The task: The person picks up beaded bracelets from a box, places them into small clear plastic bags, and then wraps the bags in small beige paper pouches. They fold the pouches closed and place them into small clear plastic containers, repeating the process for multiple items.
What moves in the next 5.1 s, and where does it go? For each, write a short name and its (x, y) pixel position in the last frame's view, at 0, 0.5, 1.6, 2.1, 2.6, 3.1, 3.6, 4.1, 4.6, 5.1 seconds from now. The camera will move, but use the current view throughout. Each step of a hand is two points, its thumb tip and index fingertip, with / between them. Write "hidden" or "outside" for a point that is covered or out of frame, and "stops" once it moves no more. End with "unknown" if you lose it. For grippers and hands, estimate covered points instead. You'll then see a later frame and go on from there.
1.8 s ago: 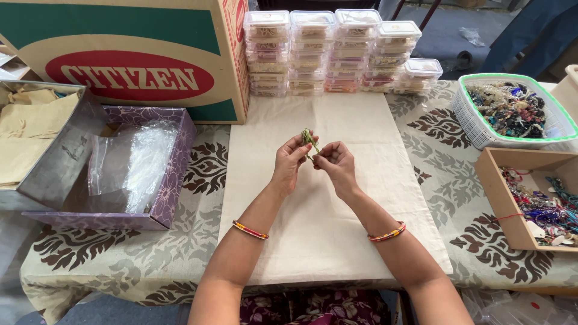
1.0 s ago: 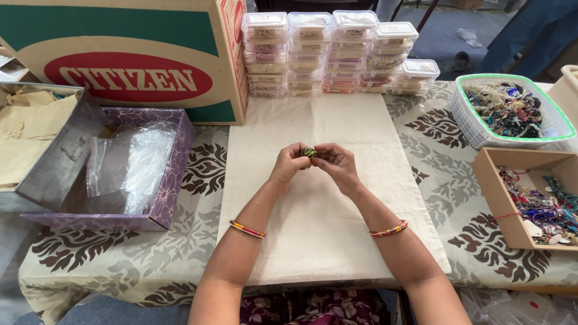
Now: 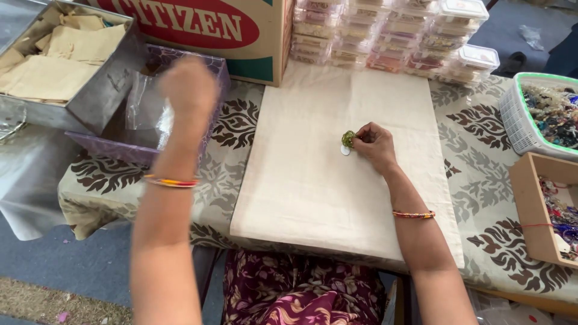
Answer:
green beaded bracelet: (348, 140) (347, 138) (343, 136) (344, 136) (342, 129) (343, 128) (345, 124) (345, 124) (338, 133) (346, 141)
small clear plastic bag: (146, 102) (133, 88) (328, 108) (326, 105) (328, 108) (332, 110) (338, 104) (335, 109) (328, 115) (343, 134)
left hand: (208, 76)/(201, 71) (147, 98)/(142, 97) (332, 123)/(336, 115) (335, 130)/(337, 114) (334, 125)/(339, 125) (341, 137)/(343, 129) (336, 132)/(338, 127) (332, 135)/(340, 128) (334, 137)/(345, 124) (338, 134)/(352, 125)
right hand: (354, 139)/(358, 136) (352, 138)/(357, 135) (344, 141)/(341, 122) (346, 139)/(343, 127) (347, 135)/(345, 128) (349, 134)/(350, 126) (352, 131)/(354, 127) (351, 130)/(352, 127) (344, 136)/(344, 133) (353, 133)/(357, 131)

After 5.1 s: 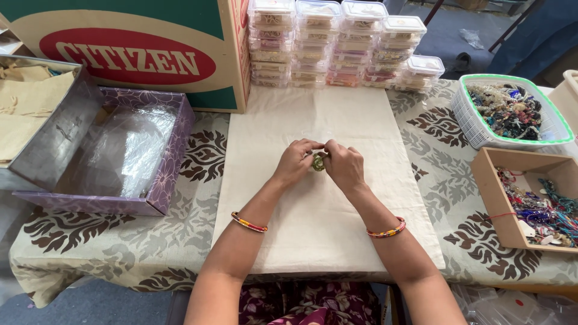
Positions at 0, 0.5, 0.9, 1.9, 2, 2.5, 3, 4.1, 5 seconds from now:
green beaded bracelet: (319, 162) (315, 157) (315, 156) (314, 153) (308, 151) (323, 166) (295, 147) (291, 145) (294, 151)
small clear plastic bag: (314, 155) (314, 152) (320, 139) (327, 145) (322, 145) (324, 136) (314, 131) (312, 144) (313, 149)
left hand: (310, 156)/(323, 146) (315, 157)/(323, 142) (309, 152)/(317, 138) (298, 132)/(303, 134) (291, 128)/(296, 132) (314, 158)/(315, 145) (302, 149)/(300, 136) (281, 139)/(290, 135) (290, 144)/(292, 143)
right hand: (324, 152)/(328, 151) (321, 153)/(322, 150) (309, 168)/(312, 154) (356, 129)/(358, 131) (351, 132)/(351, 132) (341, 116)/(342, 114) (336, 133)/(340, 118) (342, 144)/(333, 137) (336, 148)/(335, 142)

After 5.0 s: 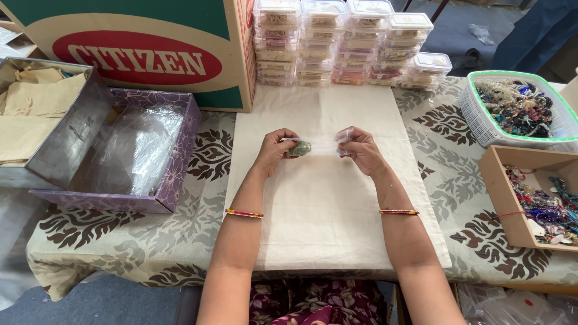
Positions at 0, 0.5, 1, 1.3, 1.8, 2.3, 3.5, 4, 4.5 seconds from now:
green beaded bracelet: (300, 148) (303, 151) (304, 150) (308, 151) (317, 159) (323, 159) (309, 160) (311, 164) (310, 153)
small clear plastic bag: (319, 145) (322, 143) (320, 139) (324, 141) (334, 147) (338, 139) (329, 152) (330, 152) (315, 145)
left hand: (296, 141)/(298, 140) (299, 141)/(304, 146) (309, 157)/(305, 146) (313, 155)/(309, 146) (318, 162)/(320, 155) (321, 157)/(328, 145) (306, 168)/(324, 160) (309, 169)/(325, 162) (313, 148)/(308, 139)
right hand: (341, 145)/(341, 138) (346, 134)/(346, 124) (349, 127)/(354, 117) (334, 133)/(336, 130) (384, 122)/(386, 126) (344, 133)/(341, 120) (346, 144)/(341, 133) (348, 143)/(346, 141) (320, 147)/(321, 132)

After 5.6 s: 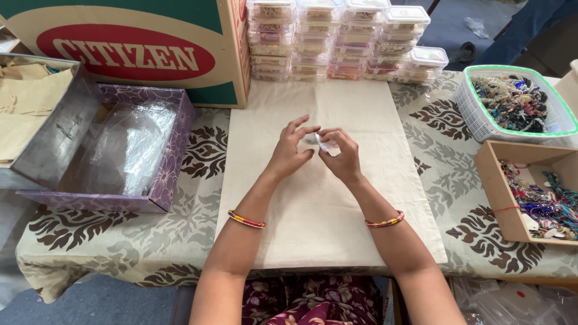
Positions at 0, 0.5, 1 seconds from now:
small clear plastic bag: (326, 144) (309, 144) (307, 140)
right hand: (321, 147)/(323, 140) (318, 145)/(313, 142) (317, 140)/(319, 128)

